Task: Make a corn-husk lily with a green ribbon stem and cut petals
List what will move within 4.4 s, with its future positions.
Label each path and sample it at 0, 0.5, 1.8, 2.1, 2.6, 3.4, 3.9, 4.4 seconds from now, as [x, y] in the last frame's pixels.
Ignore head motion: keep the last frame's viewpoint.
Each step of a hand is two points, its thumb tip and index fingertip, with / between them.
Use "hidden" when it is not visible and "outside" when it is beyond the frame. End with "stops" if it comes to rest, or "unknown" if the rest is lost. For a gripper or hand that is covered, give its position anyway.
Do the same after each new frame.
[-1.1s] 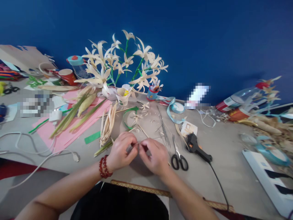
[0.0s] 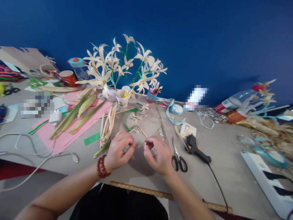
small corn-husk petal: [145, 144] [147, 142] [140, 148] [139, 149] [140, 146] [140, 163] [141, 160] [139, 158]
left hand: [133, 146]/[134, 148] [134, 146]/[135, 149] [136, 145]/[135, 147] [138, 147]/[137, 148] [138, 146]/[137, 147] [144, 124]/[144, 125] [153, 124]/[152, 125] [148, 123]/[152, 123]
right hand: [146, 146]/[146, 144] [148, 144]/[147, 143] [145, 146]/[146, 143] [142, 148]/[144, 145] [144, 145]/[146, 142] [141, 163]/[136, 163] [140, 162]/[135, 160] [139, 160]/[135, 158]

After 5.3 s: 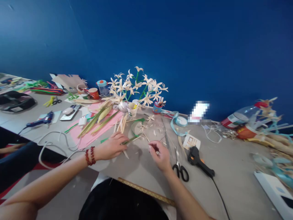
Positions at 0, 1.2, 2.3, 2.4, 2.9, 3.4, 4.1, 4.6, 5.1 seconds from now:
black-handled scissors: [179, 166] [179, 166] [184, 175] [181, 168] [148, 143] [147, 144] [150, 144] [140, 151] [141, 151]
pale corn-husk strip: [125, 153] [140, 146] [137, 144] [136, 144] [134, 146] [136, 145] [139, 142] [131, 133] [131, 134]
left hand: [124, 149]/[128, 150] [140, 146]/[140, 148] [137, 143]/[138, 145] [136, 144]/[137, 145] [138, 149]/[139, 149] [139, 146]/[141, 145] [140, 144]/[140, 146] [132, 135]/[135, 133] [134, 137]/[135, 135]
right hand: [151, 147]/[149, 146] [141, 150]/[144, 152] [185, 177]/[185, 176] [180, 174]/[179, 170] [142, 149]/[147, 147] [140, 150]/[147, 147] [143, 147]/[149, 147] [139, 153]/[141, 154] [139, 152]/[142, 154]

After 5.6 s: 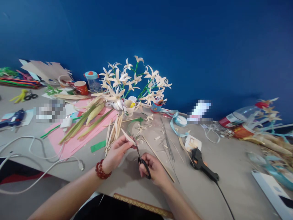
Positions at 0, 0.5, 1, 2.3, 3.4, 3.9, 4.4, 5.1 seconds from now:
black-handled scissors: [141, 161] [142, 161] [143, 161] [143, 160] [145, 160] [153, 153] [151, 155] [143, 159]
pale corn-husk strip: [129, 138] [129, 138] [130, 140] [134, 143] [134, 143] [140, 159] [141, 159] [133, 141]
left hand: [133, 142]/[134, 142] [133, 143]/[134, 143] [134, 145]/[135, 146] [136, 148]/[133, 150] [134, 148]/[131, 149] [141, 164]/[138, 165] [141, 155]/[139, 156] [134, 143]/[135, 146]
right hand: [139, 164]/[143, 165] [140, 164]/[144, 166] [142, 164]/[144, 166] [141, 164]/[147, 167] [143, 163]/[148, 167] [144, 160]/[151, 155] [144, 163]/[151, 156] [141, 162]/[145, 163]

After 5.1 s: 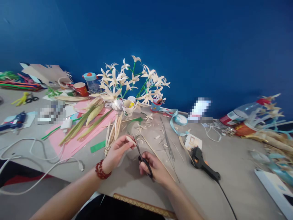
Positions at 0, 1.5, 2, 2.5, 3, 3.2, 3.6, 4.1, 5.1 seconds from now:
black-handled scissors: [142, 159] [143, 161] [143, 161] [144, 159] [149, 154] [150, 153] [142, 161] stops
pale corn-husk strip: [131, 141] [131, 142] [132, 143] [133, 144] [142, 161] [142, 160] [135, 146] stops
left hand: [133, 143]/[133, 146] [135, 145]/[134, 148] [134, 146]/[133, 148] [135, 146]/[134, 150] [143, 167]/[140, 167] [144, 163]/[141, 166] [135, 145]/[134, 153] stops
right hand: [140, 161]/[144, 163] [141, 165]/[146, 164] [140, 167]/[146, 165] [141, 164]/[148, 163] [141, 162]/[148, 156] [141, 160]/[150, 155] [140, 164]/[143, 163] [139, 164]/[143, 164] [139, 163]/[145, 164]

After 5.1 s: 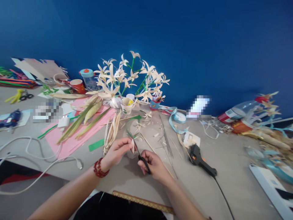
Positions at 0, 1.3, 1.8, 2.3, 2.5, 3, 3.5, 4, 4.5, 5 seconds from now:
black-handled scissors: [141, 158] [150, 151] [148, 153] [145, 152] [141, 157] stops
pale corn-husk strip: [133, 145] [138, 161] [139, 157] [135, 146] [131, 140] stops
left hand: [133, 144]/[133, 152] [140, 158]/[136, 163] [140, 154]/[139, 157] [137, 149]/[136, 152] [133, 142]/[133, 146] stops
right hand: [137, 161]/[144, 162] [141, 158]/[148, 153] [140, 161]/[147, 154] [139, 158]/[145, 156] [138, 160]/[142, 160] [137, 162]/[142, 161] [137, 161]/[142, 162] [137, 161]/[143, 163] stops

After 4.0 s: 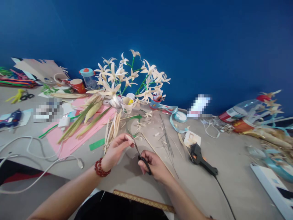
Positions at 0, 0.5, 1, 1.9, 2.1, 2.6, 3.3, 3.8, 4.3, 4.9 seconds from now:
black-handled scissors: [141, 158] [141, 159] [142, 159] [147, 152] [149, 156] [147, 169] [147, 168] [150, 164] [150, 170] [152, 172]
pale corn-husk strip: [130, 140] [130, 140] [130, 141] [131, 141] [131, 143] [139, 153] [137, 154] [136, 161] [134, 163] [134, 163]
left hand: [132, 141]/[131, 144] [132, 141]/[131, 145] [132, 142]/[131, 145] [131, 143]/[132, 147] [131, 142]/[132, 149] [139, 154]/[137, 159] [138, 153]/[134, 161] [138, 159]/[133, 167] [136, 163]/[131, 170] [136, 161]/[130, 167]
right hand: [138, 161]/[144, 162] [138, 162]/[144, 164] [138, 163]/[146, 164] [142, 155]/[150, 157] [145, 158]/[153, 162] [151, 169]/[152, 163] [151, 175]/[154, 172] [158, 176]/[156, 167] [156, 178]/[153, 174] [154, 180]/[156, 174]

